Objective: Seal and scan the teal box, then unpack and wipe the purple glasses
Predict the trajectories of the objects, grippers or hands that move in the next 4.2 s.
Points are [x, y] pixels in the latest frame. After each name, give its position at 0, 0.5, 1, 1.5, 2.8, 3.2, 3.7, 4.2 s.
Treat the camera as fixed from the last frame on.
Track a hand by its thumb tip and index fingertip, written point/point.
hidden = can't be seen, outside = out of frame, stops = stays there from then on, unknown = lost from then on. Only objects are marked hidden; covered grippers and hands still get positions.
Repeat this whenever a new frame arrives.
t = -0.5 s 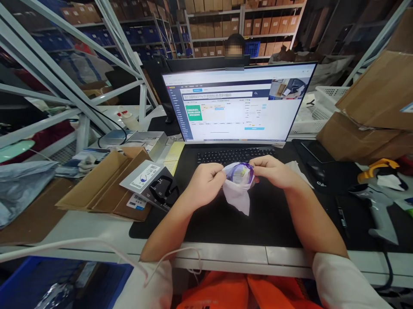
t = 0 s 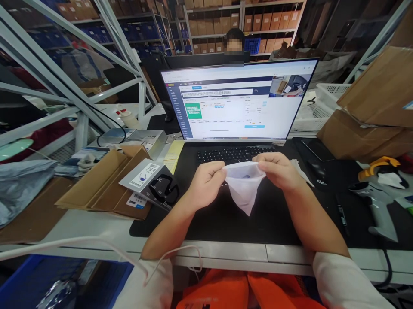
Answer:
white translucent sleeve bag: [244, 186] [241, 173] [285, 166] [272, 176] [250, 175] [264, 161] [255, 154] [245, 160]
gray pouch with blue drawstring: hidden hidden [230, 171] [241, 162] [223, 203] [239, 166] [231, 159] [219, 147]
left hand: [224, 168]/[215, 182] [237, 167]/[244, 170] [255, 176]/[255, 170] [236, 144]/[247, 148] [240, 182]/[252, 165] [243, 168]/[242, 158] [242, 171]/[239, 150] [226, 160]/[233, 145]
right hand: [260, 159]/[260, 172] [233, 173]/[227, 168] [275, 141]/[276, 155] [264, 157]/[260, 168] [251, 156]/[246, 165] [293, 137]/[273, 151] [265, 141]/[247, 141] [247, 156]/[237, 154]

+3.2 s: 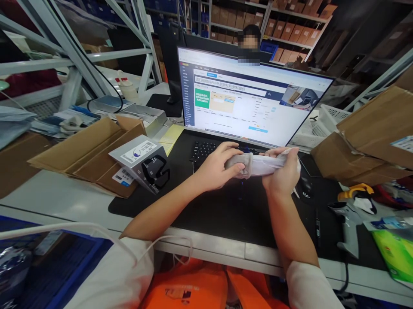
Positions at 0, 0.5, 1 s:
white translucent sleeve bag: [266, 164] [258, 156] [247, 159]
gray pouch with blue drawstring: [239, 164] [233, 155] [225, 140]
left hand: [243, 166]/[244, 157] [242, 168]/[244, 148] [230, 154]/[239, 142]
right hand: [300, 146]/[276, 155] [271, 144]/[252, 141] [250, 155]/[240, 152]

